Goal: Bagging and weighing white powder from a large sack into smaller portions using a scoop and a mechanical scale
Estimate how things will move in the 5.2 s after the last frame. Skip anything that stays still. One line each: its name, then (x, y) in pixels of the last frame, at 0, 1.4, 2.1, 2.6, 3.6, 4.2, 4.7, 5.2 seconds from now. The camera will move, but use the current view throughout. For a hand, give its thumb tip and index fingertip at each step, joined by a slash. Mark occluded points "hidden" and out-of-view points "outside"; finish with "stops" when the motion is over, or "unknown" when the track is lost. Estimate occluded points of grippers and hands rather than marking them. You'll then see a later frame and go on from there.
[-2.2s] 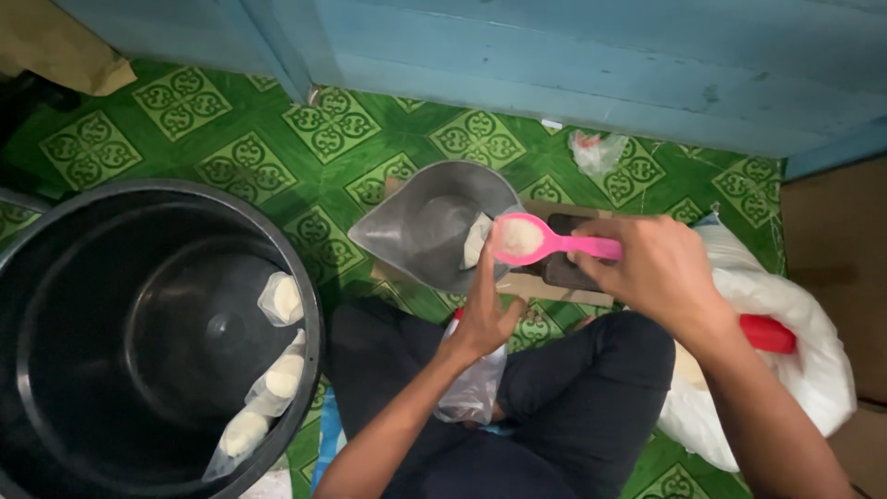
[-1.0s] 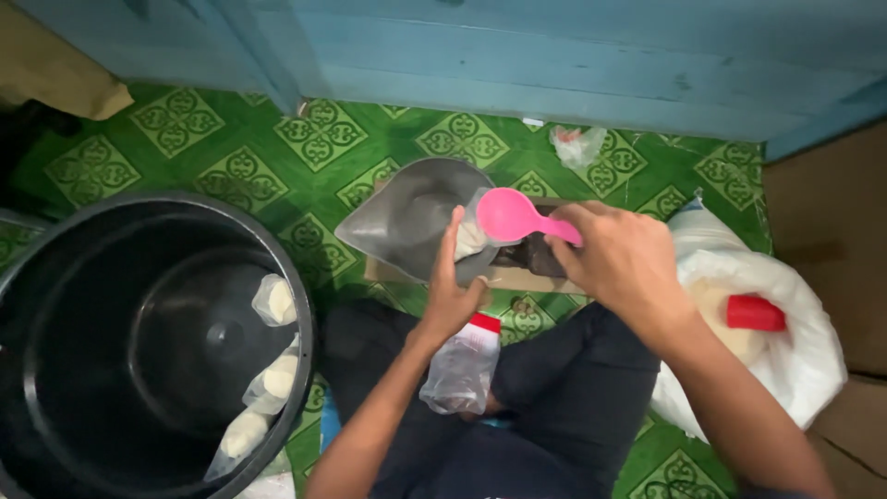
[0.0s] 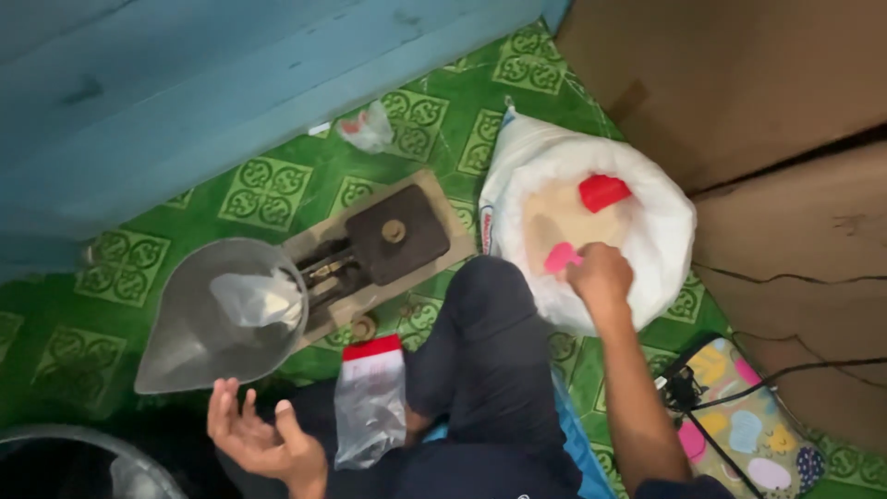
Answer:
pink plastic spoon: (570, 258) (523, 276) stops
small clear bag of white powder: (258, 299) (250, 296) (182, 336) (208, 318) (209, 336) (260, 311) (264, 318) (266, 316)
left hand: (274, 403)/(227, 396) (226, 317)/(192, 293) (247, 373)/(134, 359) (224, 395)/(209, 366) (148, 368)/(155, 368) (208, 344)/(209, 344) (249, 354)/(199, 327) (259, 364)/(199, 334)
right hand: (566, 270)/(579, 255) (223, 294)/(220, 270) (58, 371)/(32, 372) (138, 308)/(138, 303) (168, 325)/(161, 321) (250, 303)/(252, 294) (255, 315)/(247, 294) (252, 306)/(248, 302)

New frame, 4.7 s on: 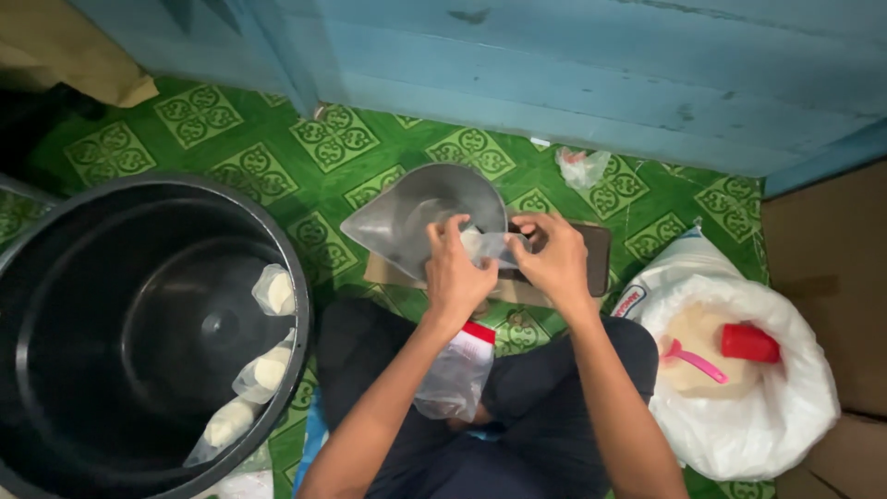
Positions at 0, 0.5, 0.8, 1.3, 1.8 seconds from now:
left hand: (486, 264)/(467, 220) (485, 275)/(465, 225) (496, 247)/(457, 213) (483, 270)/(459, 221) (489, 273)/(463, 228)

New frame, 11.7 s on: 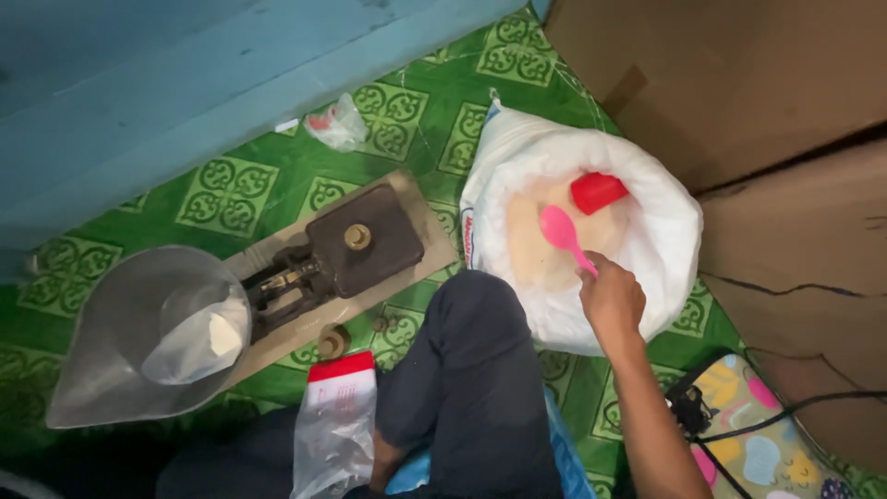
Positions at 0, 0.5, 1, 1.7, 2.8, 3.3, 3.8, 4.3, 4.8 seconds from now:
pink plastic spoon: (570, 243) (566, 280) (571, 282) (553, 265) (568, 265) (569, 265) (581, 261) stops
right hand: (585, 272)/(587, 260) (577, 301)/(579, 292) (586, 311)/(588, 295) (565, 294)/(568, 280) (572, 311)/(576, 288) (574, 308)/(578, 286) (585, 309)/(594, 285) stops

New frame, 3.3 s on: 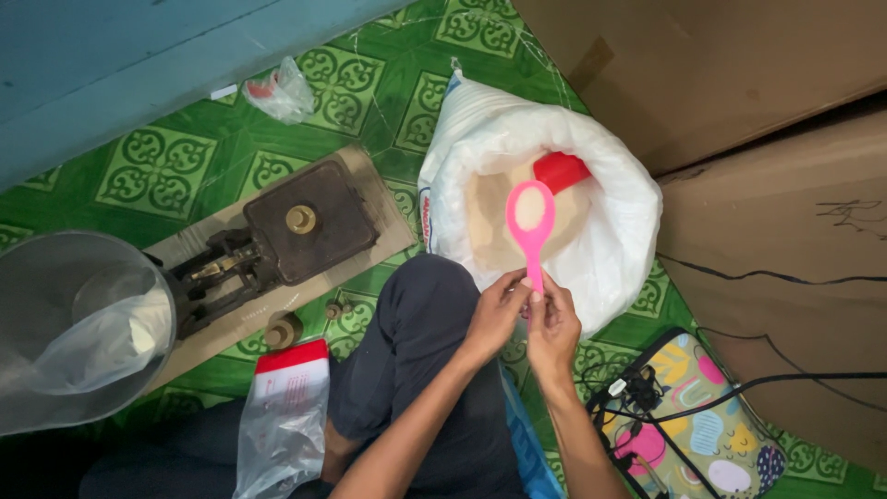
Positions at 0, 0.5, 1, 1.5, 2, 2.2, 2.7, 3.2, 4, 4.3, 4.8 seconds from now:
pink plastic spoon: (532, 247) (545, 242) (545, 245) (543, 248) (537, 250) (542, 247) (552, 243) (551, 244) (534, 255) (539, 250) (556, 244)
left hand: (530, 278)/(532, 269) (521, 277)/(530, 267) (524, 284)/(531, 270) (522, 293)/(532, 270) (517, 298)/(531, 271) stops
right hand: (537, 291)/(542, 269) (548, 292)/(557, 267) (548, 291)/(558, 268) (549, 289)/(556, 266) (549, 289)/(549, 271) (552, 292)/(557, 268) (559, 289)/(565, 264) (558, 289)/(565, 265) (552, 291)/(544, 273) (554, 291)/(557, 268) (564, 287)/(570, 266)

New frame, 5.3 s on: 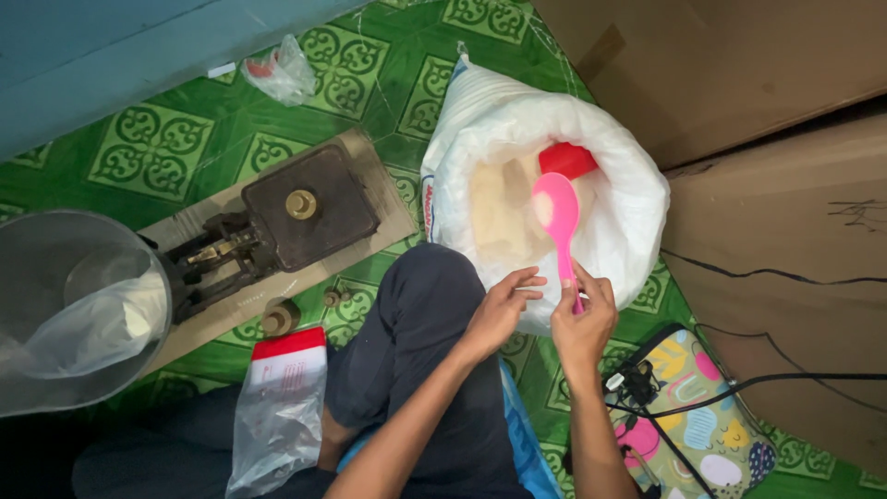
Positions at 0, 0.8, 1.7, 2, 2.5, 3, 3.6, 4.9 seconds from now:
pink plastic spoon: (563, 237) (550, 245) (564, 232) (532, 239) (533, 230) (540, 231) (550, 213) (532, 239)
left hand: (521, 300)/(539, 271) (520, 299)/(539, 270) (521, 298)/(540, 271) (522, 300)/(541, 270) (521, 302)/(539, 270) (519, 301)/(539, 269) (519, 304)/(541, 270) (509, 373)/(527, 333)
right hand: (569, 282)/(575, 260) (562, 284)/(559, 266) (576, 279)/(578, 260) (552, 272)/(547, 252) (548, 254)/(543, 239) (560, 253)/(555, 238) (564, 251)/(563, 231) (557, 266)/(553, 262)

